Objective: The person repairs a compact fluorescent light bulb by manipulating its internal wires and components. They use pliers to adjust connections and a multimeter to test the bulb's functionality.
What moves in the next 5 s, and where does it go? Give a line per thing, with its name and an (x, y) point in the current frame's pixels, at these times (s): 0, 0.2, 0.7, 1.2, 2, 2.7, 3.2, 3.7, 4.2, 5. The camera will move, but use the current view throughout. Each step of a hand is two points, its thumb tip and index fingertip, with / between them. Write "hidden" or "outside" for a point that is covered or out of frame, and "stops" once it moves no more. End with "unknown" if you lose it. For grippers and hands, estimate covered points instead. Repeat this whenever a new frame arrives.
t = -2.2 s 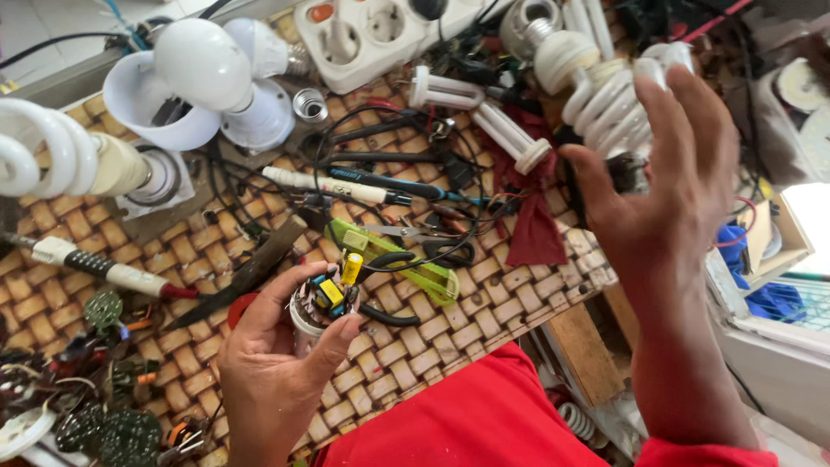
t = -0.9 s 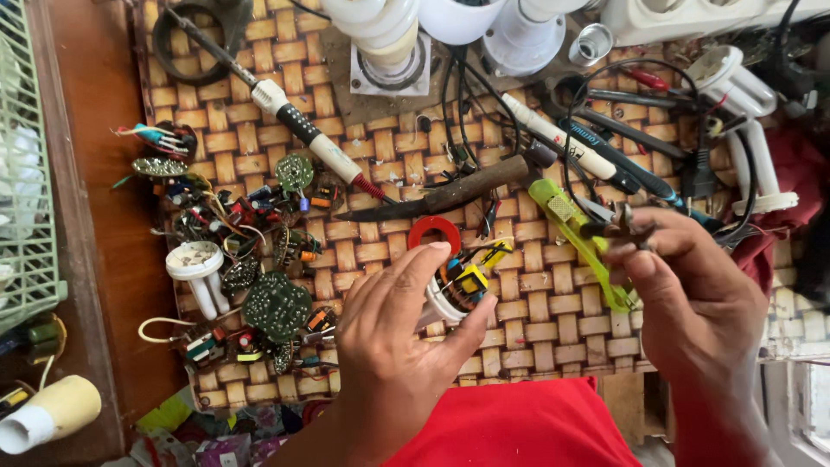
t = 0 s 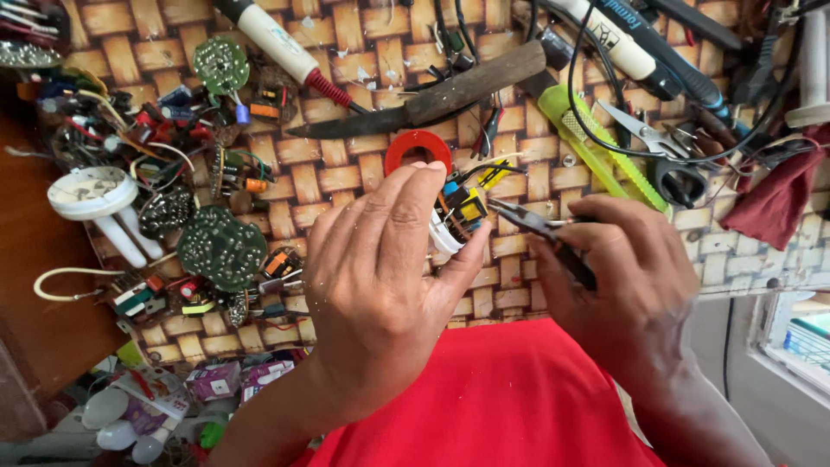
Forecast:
white compact fluorescent bulb body: (441, 236) (444, 238) (459, 239) (456, 239) (476, 250) (483, 256) (477, 259) (474, 268) (492, 284) (467, 278)
circuit board with yellow components: (467, 204) (472, 205) (490, 210) (484, 207) (505, 214) (510, 226) (517, 230) (529, 245) (564, 243) (521, 263)
black-handled needle-nose pliers: (545, 231) (544, 224) (533, 203) stops
left hand: (488, 216)/(436, 171) (488, 215)/(440, 173) (508, 245)/(466, 178) (502, 248)/(460, 179) (531, 248)/(471, 181) (546, 251)/(486, 191) (535, 253)/(501, 194) (546, 295)/(503, 205) (515, 369)/(511, 240) (540, 327)/(511, 216)
right hand: (535, 236)/(569, 236) (527, 231)/(559, 223) (489, 259)/(505, 230) (489, 257)/(491, 237) (521, 250)/(545, 202) (537, 258)/(559, 245) (587, 243)/(603, 217) (560, 238)/(545, 217) (597, 236)/(592, 208) (551, 265)/(550, 241)

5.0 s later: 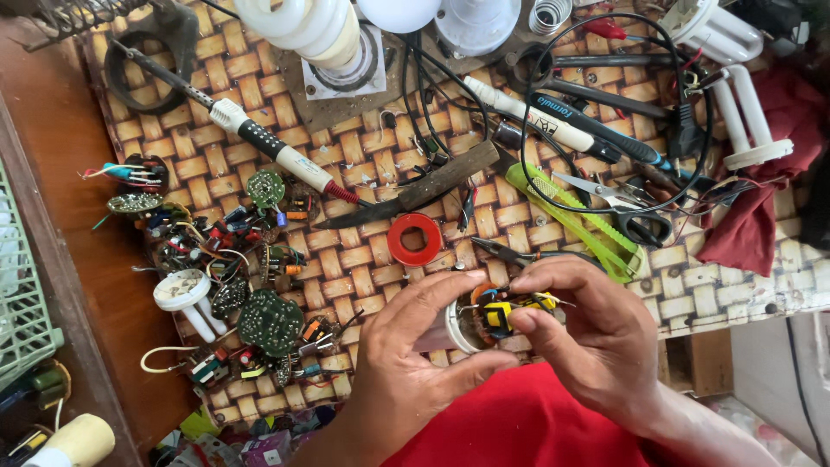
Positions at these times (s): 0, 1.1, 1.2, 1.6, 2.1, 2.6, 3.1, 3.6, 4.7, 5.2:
white compact fluorescent bulb body: (450, 330) (456, 318) (456, 318) (456, 315) (462, 315) (457, 312) (454, 309) (442, 328) (462, 332) (463, 328)
circuit board with yellow components: (499, 313) (482, 294) (482, 294) (481, 291) (484, 288) (479, 286) (477, 281) (483, 307) (493, 307) (485, 301)
left hand: (513, 365)/(479, 277) (507, 315)/(455, 267) (505, 311)/(455, 268) (503, 312)/(454, 265) (507, 313)/(456, 262) (500, 305)/(453, 262) (492, 296)/(450, 256) (502, 330)/(459, 277) (524, 342)/(473, 275) (507, 316)/(459, 268)
right hand: (522, 312)/(522, 292) (498, 332)/(516, 298) (502, 325)/(532, 297) (495, 326)/(506, 313) (504, 317)/(513, 317) (498, 306)/(506, 313) (489, 302)/(500, 310) (516, 319)/(507, 281) (522, 314)/(519, 290) (559, 301)/(543, 286)

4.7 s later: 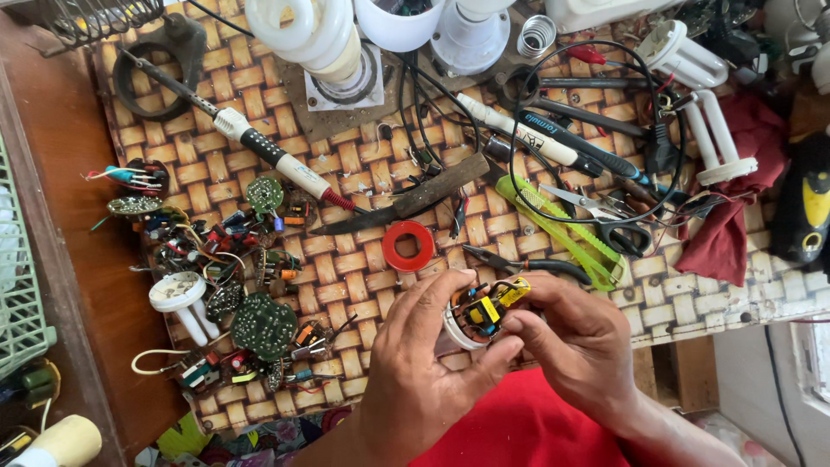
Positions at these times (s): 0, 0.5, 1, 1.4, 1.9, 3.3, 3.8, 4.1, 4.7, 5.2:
white compact fluorescent bulb body: (455, 332) (457, 327) (461, 327) (463, 329) (468, 328) (467, 322) (464, 320) stops
circuit board with yellow components: (485, 310) (477, 303) (481, 303) (484, 306) (486, 303) (485, 301) (485, 300) (486, 299) (488, 295) (482, 290)
left hand: (515, 343)/(467, 277) (498, 317)/(453, 270) (502, 326)/(455, 272) (507, 326)/(462, 275) (507, 315)/(461, 276) (507, 313)/(463, 274) (506, 318)/(468, 277) (513, 317)/(463, 269) (512, 311)/(462, 264) (499, 306)/(457, 262)
right hand: (512, 318)/(510, 295) (548, 304)/(532, 291) (505, 336)/(504, 316) (507, 333)/(511, 321) (504, 321)/(512, 320) (509, 330)/(515, 328) (509, 316)/(513, 317) (509, 313)/(514, 315) (504, 304)/(513, 305) (503, 309)/(502, 313)

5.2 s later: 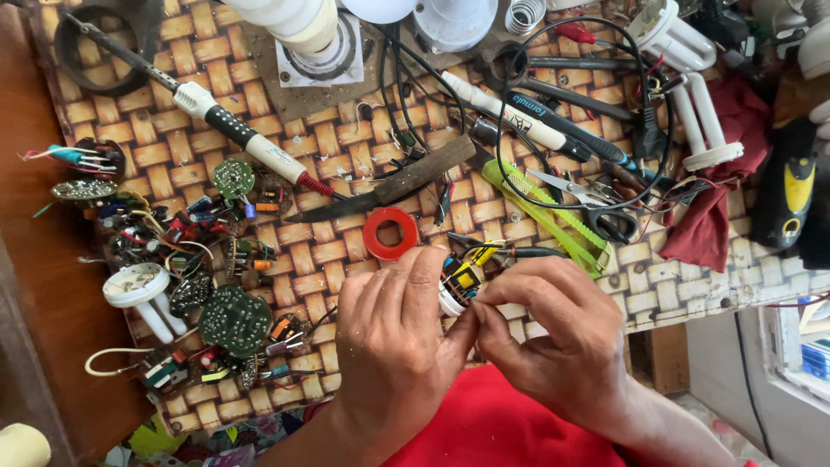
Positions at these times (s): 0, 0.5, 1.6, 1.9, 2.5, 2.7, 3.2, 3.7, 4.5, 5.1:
white compact fluorescent bulb body: (449, 302) (453, 303) (442, 305) (442, 307) (444, 307) (443, 308) (440, 306) (443, 325) stops
circuit board with yellow components: (466, 276) (472, 278) (457, 279) (457, 280) (461, 282) (460, 283) (454, 281) (476, 302) (481, 301) (469, 300)
left hand: (483, 292)/(440, 247) (492, 306)/(447, 246) (482, 298)/(434, 244) (479, 306)/(435, 247) (482, 296)/(437, 252) (482, 295)/(434, 252) (480, 302)/(432, 245) (498, 330)/(460, 273) (491, 326)/(456, 263) (482, 313)/(452, 268)
right hand: (487, 296)/(486, 300) (481, 298)/(481, 301) (476, 311)/(470, 301) (477, 319)/(470, 309) (478, 295)/(474, 291) (479, 293)/(482, 292) (464, 313)/(471, 308) (501, 332)/(497, 265) (495, 322)/(500, 280) (524, 320)/(515, 256)

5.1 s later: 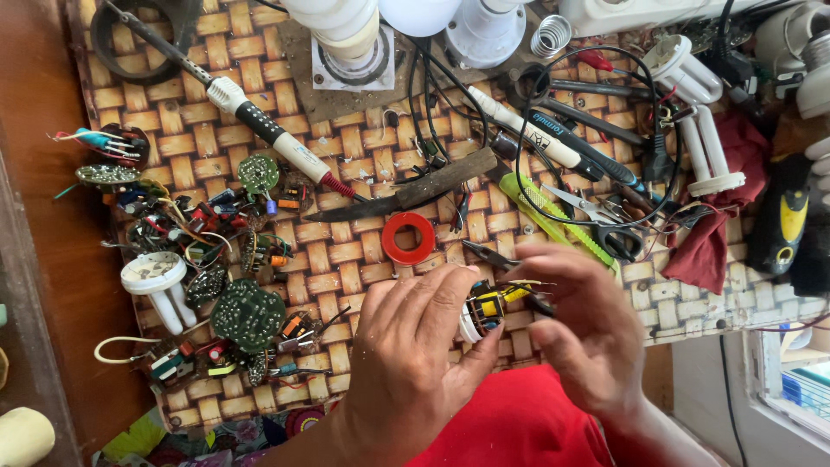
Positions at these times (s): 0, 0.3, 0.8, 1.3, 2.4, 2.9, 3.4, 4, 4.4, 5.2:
circuit board with yellow components: (490, 305) (494, 309) (493, 311) (497, 307) (489, 309) (494, 302) (483, 301) (475, 291) (482, 291) (482, 298)
left hand: (501, 319)/(476, 273) (509, 323)/(478, 274) (508, 323)/(480, 276) (512, 328)/(480, 277) (502, 317)/(480, 277) (498, 324)/(476, 279) (493, 329)/(460, 272) (474, 315)/(451, 265) (474, 303)/(462, 266) (493, 315)/(460, 270)
right hand: (544, 327)/(534, 265) (514, 328)/(512, 311) (506, 322)/(508, 319) (513, 339)/(507, 326) (492, 319)/(506, 302) (505, 334)/(503, 318) (499, 327)/(492, 315) (493, 315)/(493, 312) (487, 315)/(488, 313) (494, 322)/(492, 305)

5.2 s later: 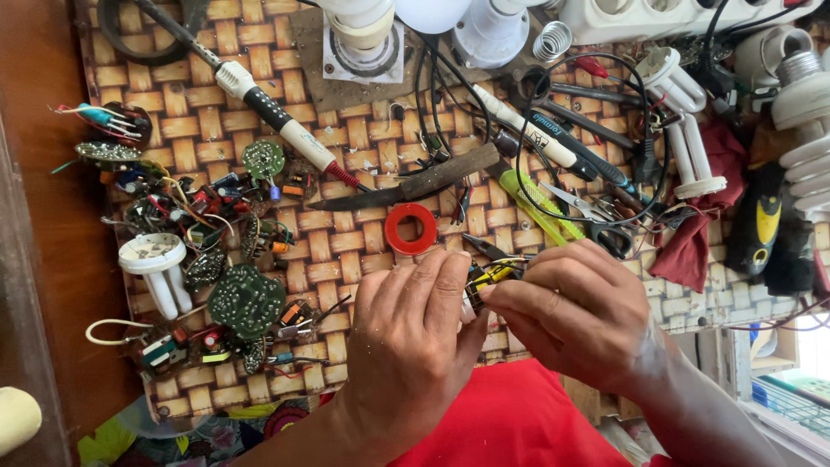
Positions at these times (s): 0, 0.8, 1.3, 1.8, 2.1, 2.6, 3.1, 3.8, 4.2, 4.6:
white compact fluorescent bulb body: (467, 306) (466, 307) (449, 307) (449, 316) (450, 309) (462, 317) stops
circuit board with yellow components: (484, 283) (482, 282) (473, 291) (479, 301) (471, 289) stops
black-handled needle-nose pliers: (512, 261) (512, 261) (512, 261) (522, 269) (573, 308) (539, 316) (535, 314) (534, 320) (532, 325) (538, 321)
left hand: (494, 299)/(463, 256) (492, 296)/(462, 256) (490, 309)/(461, 260) (496, 330)/(472, 273) (482, 302)/(451, 258) (489, 314)/(458, 260) (482, 312)/(453, 260) (476, 310)/(456, 264) (474, 312)/(455, 265) (467, 313)/(458, 266)
right hand: (495, 306)/(493, 291) (492, 305)/(484, 290) (564, 270)/(571, 263) (521, 286)/(532, 276) (552, 316)/(589, 319) (530, 333)/(551, 319) (523, 331)/(553, 326) (524, 331)/(566, 338) (523, 338)/(557, 347) (527, 334)/(548, 351)

